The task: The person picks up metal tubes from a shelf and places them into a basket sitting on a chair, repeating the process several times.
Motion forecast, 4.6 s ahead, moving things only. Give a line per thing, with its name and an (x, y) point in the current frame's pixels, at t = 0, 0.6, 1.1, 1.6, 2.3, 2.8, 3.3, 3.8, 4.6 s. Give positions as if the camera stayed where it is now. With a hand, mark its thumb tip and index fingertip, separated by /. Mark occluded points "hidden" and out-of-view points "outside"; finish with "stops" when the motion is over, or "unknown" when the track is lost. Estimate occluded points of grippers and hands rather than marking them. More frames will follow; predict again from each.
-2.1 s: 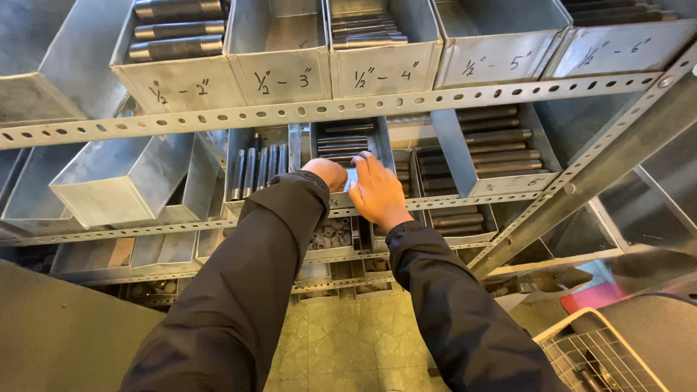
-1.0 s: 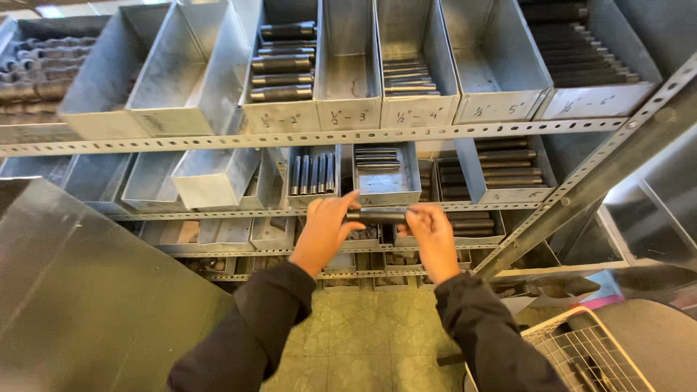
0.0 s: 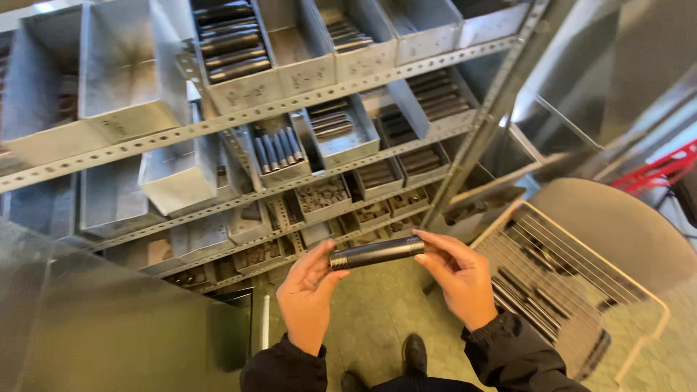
dark threaded metal tube: (377, 253) (513, 265) (581, 285) (525, 317) (532, 333) (531, 328) hidden hidden hidden
left hand: (340, 271)/(326, 243) (466, 273)/(457, 251) (542, 283)/(533, 267) (501, 314)/(495, 297) (524, 322)/(522, 322) (513, 309)/(500, 310) (496, 291)/(493, 274) (453, 240)/(422, 227) (312, 240)/(296, 222)
right hand: (419, 261)/(417, 234) (557, 287)/(577, 253) (611, 310)/(619, 293) (545, 333)/(550, 327) (538, 342)/(542, 341) (552, 342)/(552, 345) (549, 296)/(543, 286) (504, 218)/(483, 213) (402, 217)/(403, 193)

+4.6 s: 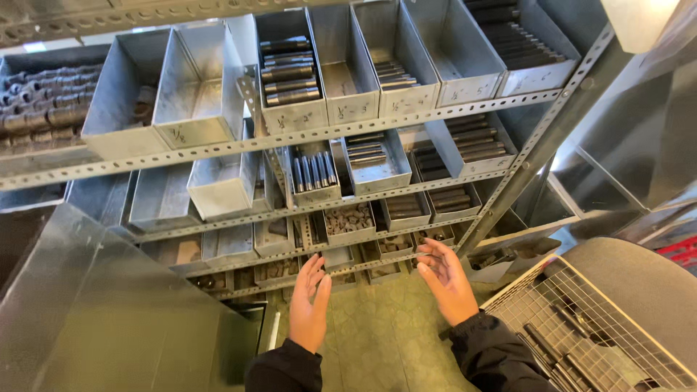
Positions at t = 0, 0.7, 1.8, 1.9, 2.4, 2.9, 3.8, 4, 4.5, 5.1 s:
dark threaded metal tube: (368, 162) (368, 162) (361, 156) (360, 156) (358, 165) (372, 146) (425, 259) (440, 270) (456, 284) (452, 342)
left hand: (328, 277)/(316, 255) (348, 251)/(341, 239) (375, 206)/(362, 171) (375, 206)/(362, 170) (375, 209)/(360, 173) (378, 212)/(360, 175) (396, 267)/(384, 248) (408, 283)/(400, 265) (414, 291)/(413, 292) (408, 332)/(411, 329)
right hand: (423, 266)/(426, 241) (404, 236)/(409, 215) (378, 154)/(378, 146) (378, 154)/(378, 151) (378, 157)/(377, 159) (391, 149)/(394, 150) (447, 270)/(441, 241) (467, 277)/(462, 250) (498, 297)/(488, 269) (485, 369)/(484, 346)

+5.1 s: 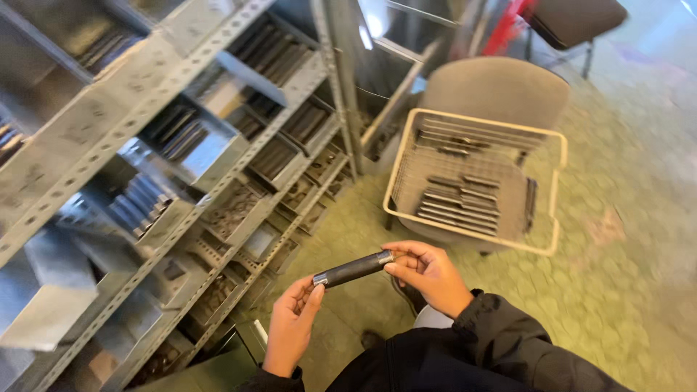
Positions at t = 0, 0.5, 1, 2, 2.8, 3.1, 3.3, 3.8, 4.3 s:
dark threaded metal tube: (354, 269) (430, 238) (445, 217) (433, 210) (446, 199) hidden hidden hidden hidden
left hand: (320, 288)/(326, 279) (401, 247)/(397, 245) (421, 215)/(412, 217) (416, 214)/(406, 212) (432, 198)/(419, 196) (432, 196)/(418, 194) (419, 197)/(403, 193) (347, 252)/(323, 247) (272, 306)/(250, 291)
right hand: (389, 269)/(381, 249) (463, 240)/(459, 228) (467, 224)/(469, 217) (444, 204)/(450, 206) (470, 216)/(474, 210) (479, 200)/(478, 191) (461, 186)/(455, 172) (393, 202)/(379, 181) (323, 239)/(310, 207)

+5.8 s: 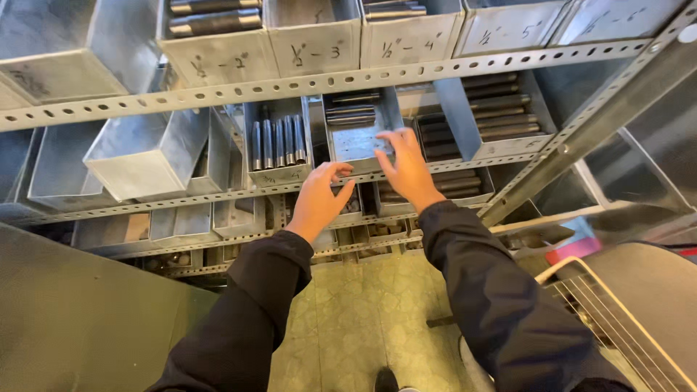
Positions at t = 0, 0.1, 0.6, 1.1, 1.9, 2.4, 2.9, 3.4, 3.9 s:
dark threaded metal tube: (352, 123) (352, 123) (355, 125) (352, 122) (354, 127) (365, 177) (354, 357) outside outside
left hand: (353, 182)/(351, 170) (355, 175)/(353, 165) (340, 135)/(339, 115) (343, 124)/(336, 123) (343, 133)/(341, 132) (343, 199)/(327, 183) (321, 387)/(304, 352) outside/(256, 368) outside
right hand: (377, 149)/(377, 137) (373, 140)/(371, 129) (360, 148)/(369, 134) (363, 148)/(370, 139) (360, 147)/(370, 131) (397, 189)/(397, 164) (417, 351)/(399, 323) outside/(385, 366) outside

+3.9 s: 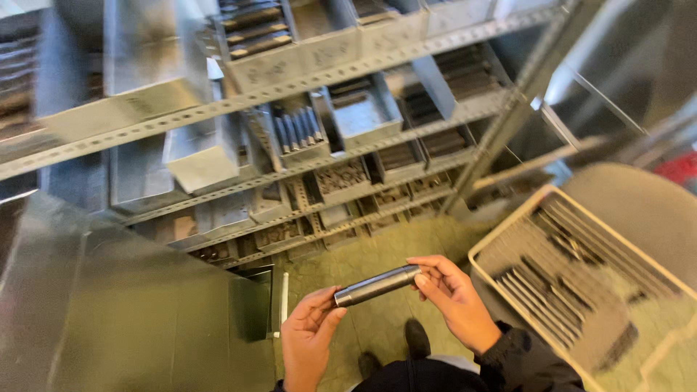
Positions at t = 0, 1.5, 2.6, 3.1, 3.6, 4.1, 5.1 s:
dark threaded metal tube: (378, 285) (556, 324) (562, 312) (552, 316) (553, 312) hidden hidden
left hand: (343, 311)/(335, 291) (531, 319)/(519, 304) (560, 303)/(554, 283) (538, 300)/(538, 290) (533, 291)/(529, 279) (533, 271)/(523, 252) (363, 224)/(349, 207)
right hand: (419, 280)/(408, 264) (586, 342)/(582, 337) (572, 331)/(575, 326) (570, 326)/(575, 320) (578, 336)/(581, 330) (586, 282)/(578, 266) (428, 208)/(424, 187)

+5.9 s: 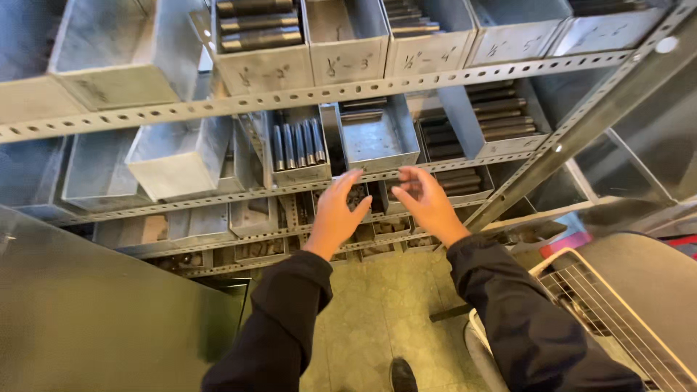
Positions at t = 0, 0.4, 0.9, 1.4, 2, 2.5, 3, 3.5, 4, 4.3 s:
dark threaded metal tube: (362, 117) (362, 117) (355, 115) (355, 119) (358, 117) (385, 123) (450, 230) (501, 321) (526, 369) outside
left hand: (369, 197)/(363, 171) (366, 191)/(364, 157) (366, 195)/(361, 158) (369, 194)/(361, 160) (366, 195)/(360, 160) (369, 191)/(359, 155) (391, 250)/(375, 224) (421, 329)/(407, 303) (446, 343)/(438, 315) (461, 380)/(459, 362)
right hand: (393, 192)/(402, 172) (387, 147)/(388, 131) (370, 119)/(370, 105) (376, 115)/(376, 109) (373, 120)/(376, 110) (401, 130)/(403, 115) (470, 230)/(461, 205) (528, 317)/(521, 281) (549, 387)/(543, 348) outside

